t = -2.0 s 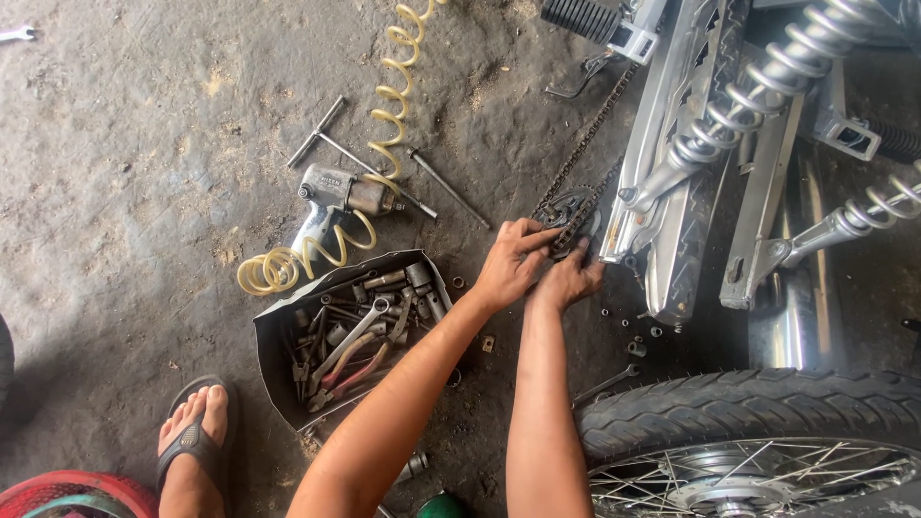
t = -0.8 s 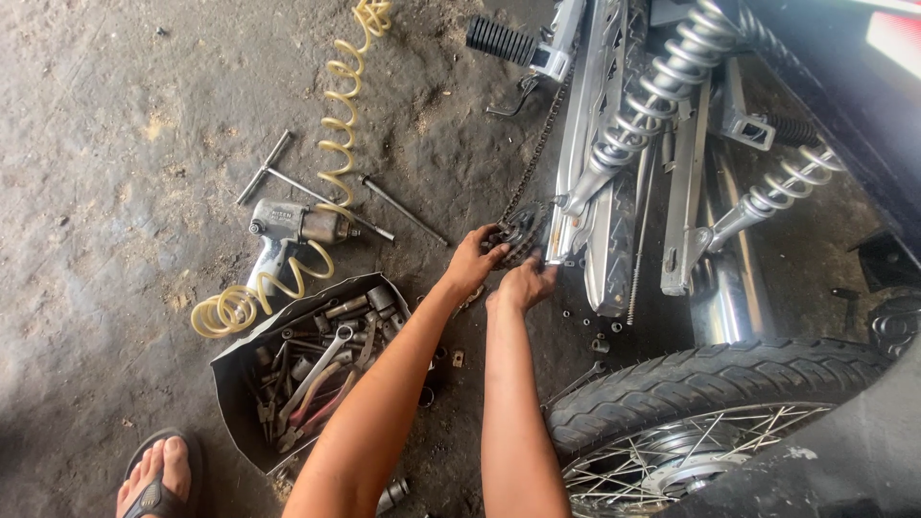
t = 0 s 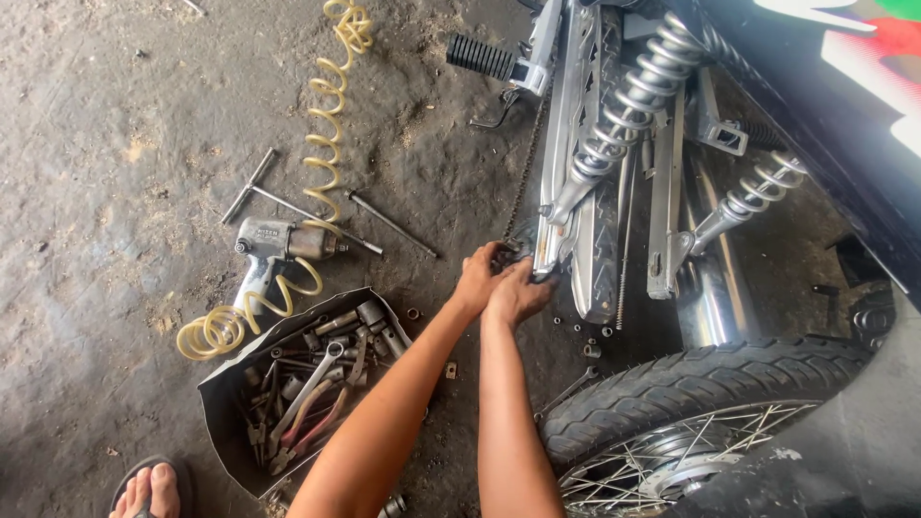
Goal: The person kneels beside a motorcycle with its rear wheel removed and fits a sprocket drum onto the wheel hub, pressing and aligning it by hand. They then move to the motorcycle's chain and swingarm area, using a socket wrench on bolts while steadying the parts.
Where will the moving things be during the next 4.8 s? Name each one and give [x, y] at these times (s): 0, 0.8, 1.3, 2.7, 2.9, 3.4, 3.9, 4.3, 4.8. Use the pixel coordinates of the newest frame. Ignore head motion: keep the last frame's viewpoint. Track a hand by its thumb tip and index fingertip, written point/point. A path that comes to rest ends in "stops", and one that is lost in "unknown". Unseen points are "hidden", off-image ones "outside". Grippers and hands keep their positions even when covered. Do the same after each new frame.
sprocket drum: [512, 259] [546, 288] [564, 308] [566, 304] [559, 297] [555, 291] [548, 293] [540, 292] [541, 297]
drive chain: [527, 170] hidden hidden [548, 209] [540, 215] [535, 217] [538, 211] [537, 195] [538, 198]
left hand: [517, 268]/[504, 246] [557, 294]/[553, 275] [574, 304]/[571, 292] [542, 294]/[538, 272] [441, 303]/[444, 290] [455, 347]/[451, 347] [485, 329]/[481, 320] [524, 268]/[520, 246] [532, 279]/[526, 248]
right hand: [528, 257]/[554, 267] [562, 288]/[583, 278] [601, 276]/[626, 276] [592, 289]/[606, 278] [589, 282]/[603, 276] [579, 278]/[619, 266] [570, 289]/[584, 273] [559, 288]/[576, 288] [563, 287]/[569, 288]

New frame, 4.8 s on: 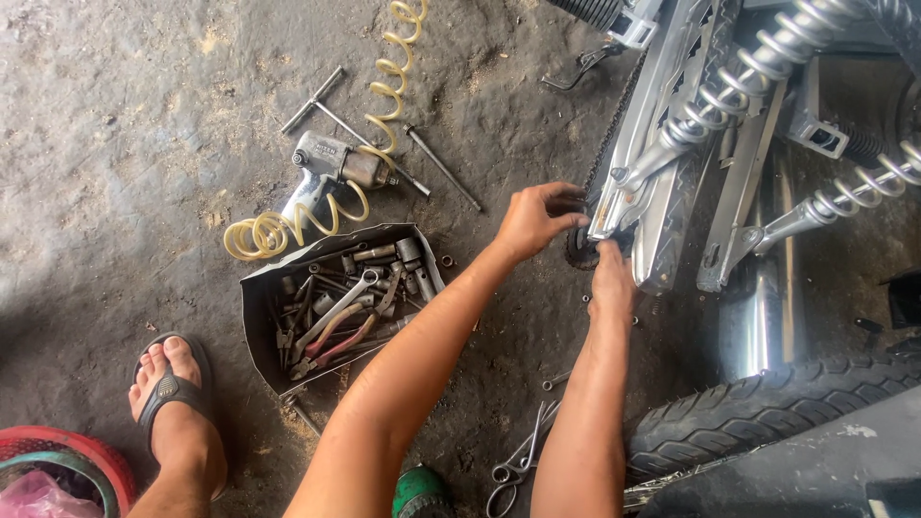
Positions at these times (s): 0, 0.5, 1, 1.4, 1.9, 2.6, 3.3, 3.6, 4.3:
sprocket drum: [583, 245] [584, 240] [607, 249] [607, 250] [607, 247] [604, 241] [610, 249] stops
metal chain adjuster: [495, 259] [495, 259] [495, 259] [495, 259] [495, 259] [501, 249] [568, 251] [573, 224] [603, 215]
left hand: [582, 221]/[582, 190] [588, 222]/[583, 202] [590, 215]/[604, 210] [593, 212]/[605, 214] [530, 207]/[530, 197] [490, 263]/[491, 258] [545, 283]/[555, 256] [554, 268]/[556, 238] [589, 262]/[589, 233]
right hand: [606, 240]/[609, 246] [604, 241]/[612, 244] [636, 230]/[665, 224] [637, 228]/[668, 221] [628, 236]/[675, 225] [617, 227]/[702, 222] [623, 226]/[689, 203] [622, 224]/[687, 205] [625, 227]/[683, 208]

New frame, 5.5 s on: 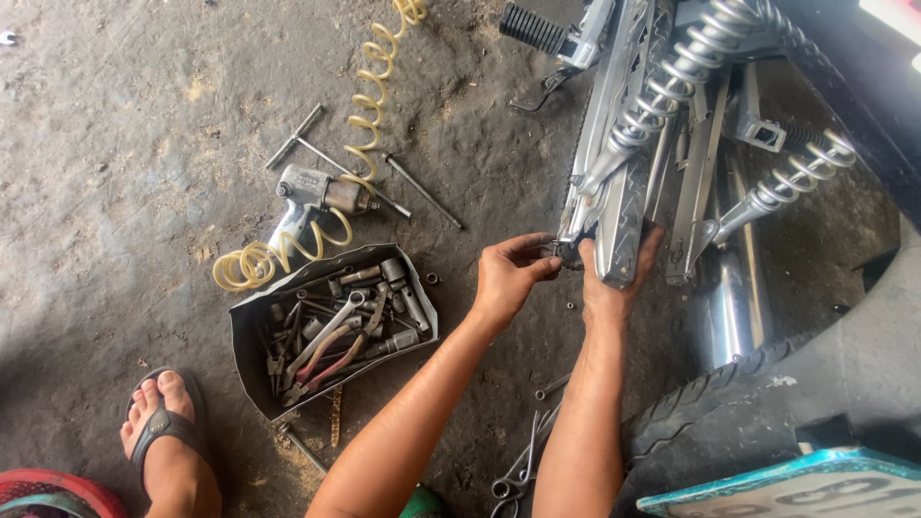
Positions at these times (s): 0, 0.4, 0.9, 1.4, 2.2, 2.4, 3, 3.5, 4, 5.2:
large sprocket nut: [432, 278] [432, 278] [432, 278] [432, 278] hidden hidden [550, 213] [560, 215] stops
left hand: [553, 260]/[550, 238] [561, 265]/[556, 231] [565, 268]/[559, 229] [568, 269]/[567, 223] [454, 263]/[451, 268] [444, 264]/[445, 269] [539, 212]/[543, 197] [554, 212]/[558, 203] [559, 220]/[560, 202] [557, 218]/[562, 192]
right hand: [586, 243]/[636, 211] [583, 249]/[628, 219] [585, 247]/[632, 220] [582, 242]/[635, 213] [559, 236]/[648, 231] [562, 236]/[653, 231] [561, 235]/[653, 228] [564, 234]/[651, 226] [563, 234]/[653, 227] [562, 231]/[647, 219]

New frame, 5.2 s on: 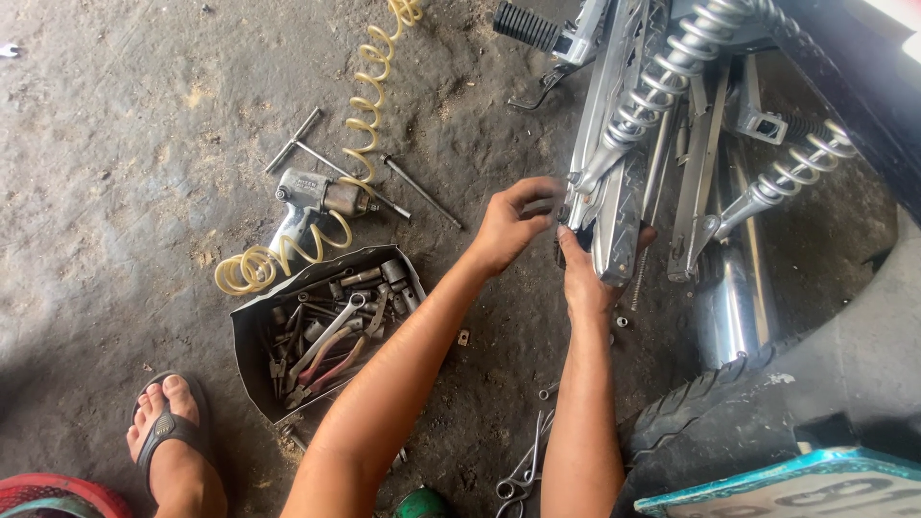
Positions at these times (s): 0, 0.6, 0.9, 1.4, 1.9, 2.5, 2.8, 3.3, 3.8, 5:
long axle bolt: [422, 191] [422, 191] [422, 191] [422, 191] [422, 191] [396, 200] [396, 201] [487, 195] [476, 209] [499, 201]
left hand: [556, 219]/[561, 192] [559, 212]/[557, 205] [561, 213]/[559, 197] [563, 215]/[560, 200] [482, 201]/[482, 190] [432, 238]/[430, 236] [433, 236]/[431, 232] [499, 163]/[496, 151] [531, 218]/[539, 207] [508, 172]/[498, 167]
right hand: [562, 232]/[649, 218] [562, 233]/[653, 227] [564, 232]/[656, 230] [567, 232]/[651, 219] [558, 236]/[648, 231] [548, 236]/[641, 238] [548, 234]/[641, 237] [554, 231]/[644, 234] stops

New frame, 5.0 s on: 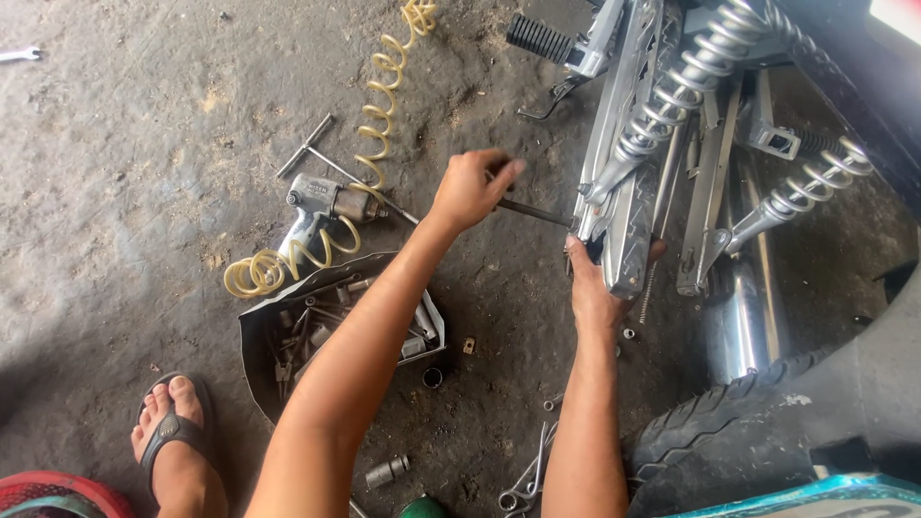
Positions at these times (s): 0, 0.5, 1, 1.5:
metal chain adjuster: [573, 230] [575, 230] [580, 248] [586, 250]
left hand: [524, 179]/[514, 173] [518, 162]/[517, 154] [463, 204]/[474, 233] [402, 515]/[397, 507]
right hand: [571, 243]/[660, 238] [572, 243]/[662, 244] [578, 249]/[641, 234] [588, 255]/[640, 233]

